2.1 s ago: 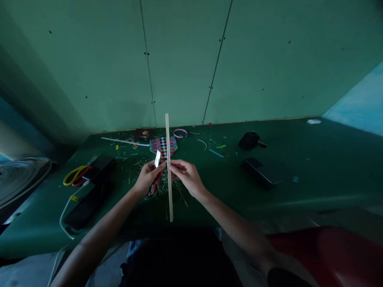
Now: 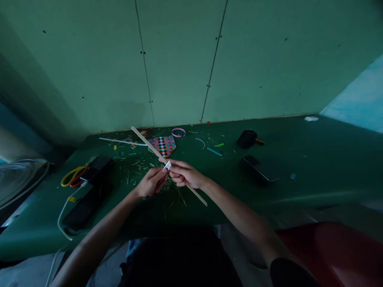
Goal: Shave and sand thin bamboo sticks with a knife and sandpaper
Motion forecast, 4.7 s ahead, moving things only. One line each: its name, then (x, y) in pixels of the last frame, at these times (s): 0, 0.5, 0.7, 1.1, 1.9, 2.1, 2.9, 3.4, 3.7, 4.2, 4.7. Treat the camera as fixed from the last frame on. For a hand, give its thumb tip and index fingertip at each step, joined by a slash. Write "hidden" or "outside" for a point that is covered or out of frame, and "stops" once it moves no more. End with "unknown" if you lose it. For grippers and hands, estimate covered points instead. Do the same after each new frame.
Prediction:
flat bamboo stick: (169, 166) (167, 165) (167, 164) (168, 165) (190, 173) (182, 169) (171, 170) stops
utility knife with red and black handle: (160, 178) (159, 176) (158, 175) (156, 174) (152, 171) (156, 173) (162, 179) stops
left hand: (167, 167)/(166, 180) (165, 167)/(163, 181) (165, 166)/(162, 180) (164, 166)/(161, 179) (157, 160)/(158, 173) (161, 162)/(161, 175) (170, 171)/(167, 183) (170, 172)/(167, 185) (170, 172)/(167, 185) (170, 172)/(167, 185) (167, 170)/(164, 184)
right hand: (170, 167)/(160, 163) (168, 167)/(165, 169) (167, 166)/(159, 164) (167, 169)/(159, 163) (188, 173)/(180, 169) (181, 169)/(173, 166) (170, 173)/(165, 163) (170, 173)/(165, 162) (170, 174)/(165, 162) (171, 172)/(164, 165) (170, 171)/(165, 165)

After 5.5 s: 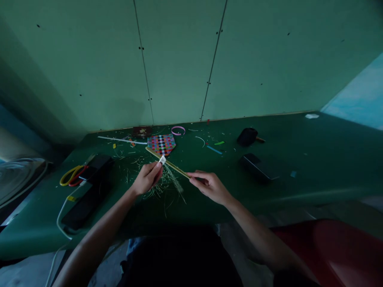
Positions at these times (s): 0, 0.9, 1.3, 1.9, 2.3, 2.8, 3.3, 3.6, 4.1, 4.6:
flat bamboo stick: (187, 175) (170, 173) (168, 173) (174, 166) (174, 165) (171, 168) (175, 170) (177, 172) (186, 181) (207, 196)
utility knife with red and black handle: (155, 173) (147, 168) (147, 168) (155, 171) (161, 177) (160, 177) (160, 176) (160, 177) (160, 176) (144, 164)
left hand: (160, 162)/(159, 176) (158, 158)/(157, 163) (157, 157)/(157, 162) (158, 158)/(164, 162) (166, 165)/(166, 177) (167, 166)/(166, 176) (167, 168)/(165, 178) (168, 167)/(164, 179) (165, 164)/(161, 177) (150, 153)/(150, 164)
right hand: (190, 181)/(184, 175) (169, 173)/(163, 160) (168, 172)/(161, 158) (172, 168)/(168, 155) (171, 168)/(167, 159) (171, 168)/(164, 165) (174, 171)/(167, 165) (178, 174)/(170, 167) (186, 182)/(178, 175) (207, 196)/(197, 191)

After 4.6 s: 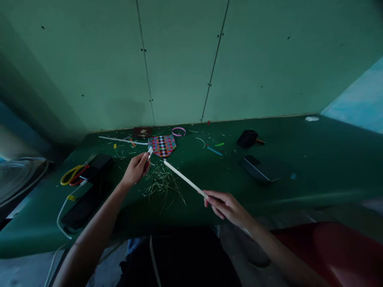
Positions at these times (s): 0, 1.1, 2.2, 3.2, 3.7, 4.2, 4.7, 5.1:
flat bamboo stick: (206, 197) (181, 154) (168, 159) (168, 161) (182, 165) (168, 165) (170, 164) (186, 167)
utility knife with red and black handle: (144, 164) (151, 173) (157, 175) (157, 173) (139, 162) (159, 175) (159, 174) (144, 164)
left hand: (150, 153)/(149, 164) (165, 170)/(165, 174) (163, 163)/(165, 171) (164, 163)/(163, 173) (145, 151)/(147, 158) (167, 167)/(166, 176) (166, 165)/(164, 175) (149, 153)/(151, 162)

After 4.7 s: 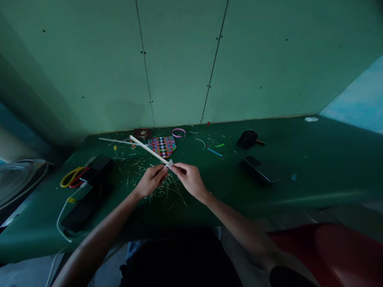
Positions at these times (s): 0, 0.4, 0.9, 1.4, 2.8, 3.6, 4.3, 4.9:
flat bamboo stick: (171, 166) (187, 168) (173, 170) (176, 171) (181, 174) (187, 182) (191, 186) (189, 188)
utility knife with red and black handle: (160, 175) (145, 166) (160, 175) (160, 175) (161, 176) (163, 179) (156, 172) (164, 180)
left hand: (167, 166)/(165, 176) (150, 155)/(152, 163) (167, 167)/(167, 176) (167, 166)/(165, 177) (169, 168)/(166, 179) (171, 172)/(168, 182) (162, 163)/(160, 173) (172, 173)/(174, 183)
right hand: (170, 168)/(168, 169) (186, 170)/(183, 171) (169, 169)/(164, 168) (169, 166)/(172, 173) (174, 170)/(169, 170) (179, 176)/(173, 170) (178, 177)/(171, 169) (174, 176)/(167, 171)

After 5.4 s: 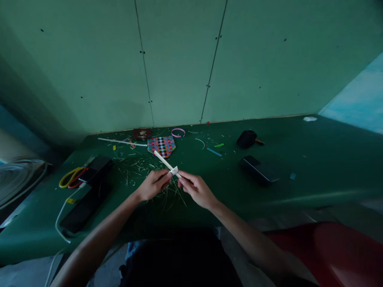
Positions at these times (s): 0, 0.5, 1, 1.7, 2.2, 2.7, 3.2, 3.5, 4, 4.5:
flat bamboo stick: (191, 187) (204, 196) (191, 192) (197, 194) (194, 199) (195, 197) (199, 199) (206, 205) (196, 199) (197, 199)
utility knife with red and black handle: (164, 180) (145, 167) (163, 180) (156, 175) (163, 181) (163, 180) (162, 180) (145, 167) (163, 182) (163, 182)
left hand: (172, 173)/(169, 184) (152, 157)/(152, 167) (171, 174)/(168, 185) (162, 165)/(160, 176) (172, 174)/(170, 185) (172, 173)/(167, 184) (172, 175)/(167, 185) (155, 159)/(153, 170) (172, 175)/(169, 186) (172, 175)/(168, 186)
right hand: (179, 179)/(171, 171) (192, 187)/(184, 177) (176, 178)/(170, 174) (181, 181)/(173, 176) (177, 181)/(170, 173) (177, 178)/(170, 171) (180, 182)/(174, 171) (188, 188)/(180, 178) (178, 180)/(172, 172) (179, 181)/(173, 173)

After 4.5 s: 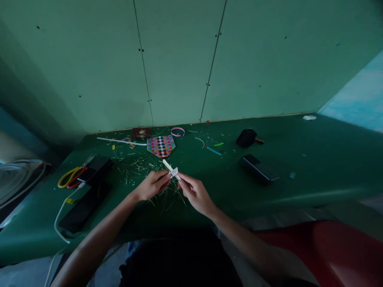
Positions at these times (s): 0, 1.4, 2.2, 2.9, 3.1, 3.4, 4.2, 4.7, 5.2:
flat bamboo stick: (197, 199) (197, 203) (193, 205) (193, 204) (196, 205) (201, 208) (187, 197) (187, 196) (196, 202)
right hand: (179, 181)/(172, 172) (182, 182)/(175, 174) (177, 178)/(170, 170) (179, 182)/(172, 174) (181, 183)/(174, 175) (186, 186)/(177, 178) (174, 174)/(168, 162) (173, 177)/(167, 166) (181, 184)/(174, 175)

